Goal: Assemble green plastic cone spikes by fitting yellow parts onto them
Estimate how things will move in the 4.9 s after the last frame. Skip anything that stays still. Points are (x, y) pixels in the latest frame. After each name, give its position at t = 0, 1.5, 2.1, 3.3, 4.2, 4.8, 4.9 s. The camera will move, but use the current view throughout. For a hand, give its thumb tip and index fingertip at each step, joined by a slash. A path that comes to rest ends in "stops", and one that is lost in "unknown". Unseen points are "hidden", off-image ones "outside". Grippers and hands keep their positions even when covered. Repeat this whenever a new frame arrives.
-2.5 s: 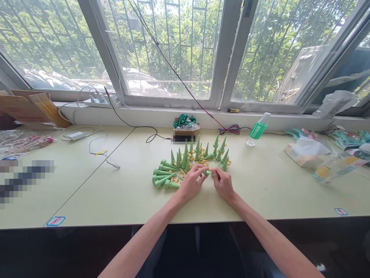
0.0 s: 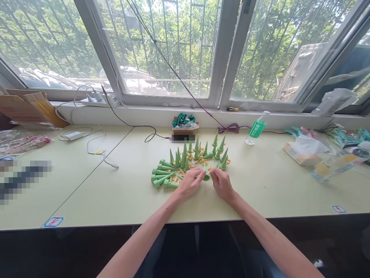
left hand: (205, 171)/(202, 182) (205, 172)/(203, 185) (210, 178)/(209, 168) (202, 168)/(206, 185) (210, 180)/(209, 174) (206, 176)/(210, 167) (206, 175)/(210, 168)

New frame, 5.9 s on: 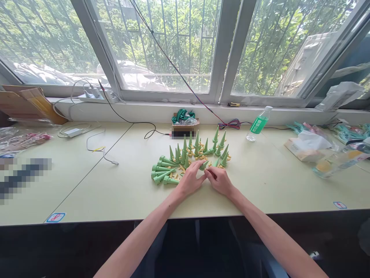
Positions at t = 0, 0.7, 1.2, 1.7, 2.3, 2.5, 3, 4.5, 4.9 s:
green plastic cone spike: (203, 166) (205, 167) (205, 168) (206, 166) (205, 166) (205, 166) (203, 165) (199, 158) (199, 159)
left hand: (206, 173)/(207, 161) (204, 176)/(210, 163) (204, 176)/(210, 164) (209, 174)/(212, 168) (209, 172)/(210, 174) (209, 173)/(209, 175) (208, 173)/(209, 167) (205, 167)/(204, 159) (206, 168)/(206, 160)
right hand: (207, 172)/(212, 179) (206, 173)/(213, 180) (205, 173)/(212, 180) (205, 174)/(208, 176) (205, 172)/(207, 176) (205, 172)/(207, 176) (205, 172)/(205, 172) (203, 180)/(209, 183) (206, 174)/(210, 179)

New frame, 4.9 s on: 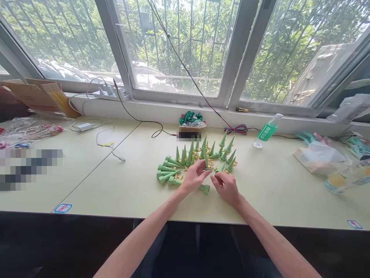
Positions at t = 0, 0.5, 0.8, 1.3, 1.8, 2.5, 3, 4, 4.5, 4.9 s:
green plastic cone spike: (206, 161) (213, 169) (213, 169) (212, 168) (208, 165) (205, 163) stops
left hand: (213, 172)/(212, 163) (214, 180)/(218, 172) (215, 179)/(220, 178) (213, 180)/(220, 174) (210, 172)/(211, 162) (210, 172)/(207, 161) (209, 171)/(205, 161) (208, 170)/(204, 159) stops
right hand: (212, 178)/(216, 183) (213, 175)/(216, 180) (212, 176)/(216, 181) (212, 176)/(215, 181) (208, 185)/(213, 190) (217, 160)/(218, 165) (212, 162)/(211, 161) (212, 161)/(210, 163) (215, 159)/(214, 159) (217, 158)/(215, 159)

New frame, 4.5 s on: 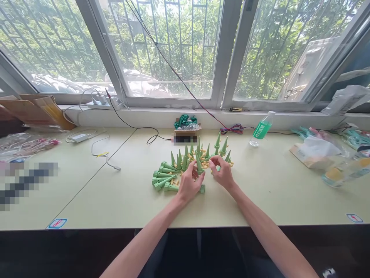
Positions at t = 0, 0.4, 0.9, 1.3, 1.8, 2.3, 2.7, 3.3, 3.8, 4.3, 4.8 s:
small yellow plastic part: (210, 161) (211, 158) (210, 161) (208, 163) (204, 165) stops
left hand: (204, 173)/(198, 161) (204, 173)/(198, 161) (204, 173)/(198, 161) (204, 172)/(199, 163) (203, 171)/(200, 166) stops
right hand: (211, 162)/(210, 162) (212, 161)/(210, 162) (212, 162)/(211, 164) (210, 163)/(209, 166) (207, 166)/(206, 166) (205, 168)/(203, 167) (206, 167)/(204, 169) (204, 168)/(203, 167) (205, 167)/(207, 175) (205, 167)/(204, 169) (205, 167)/(205, 166)

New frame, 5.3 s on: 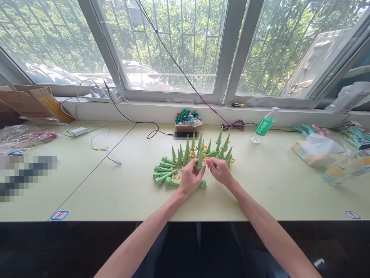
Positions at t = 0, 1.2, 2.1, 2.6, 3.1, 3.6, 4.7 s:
green plastic cone spike: (200, 161) (201, 166) (198, 170) (198, 170) (197, 171) stops
left hand: (206, 167)/(204, 164) (205, 167)/(206, 163) (204, 168)/(207, 167) (203, 169)/(206, 168) (203, 168)/(205, 168) (203, 169)/(204, 171) (204, 170)/(204, 174)

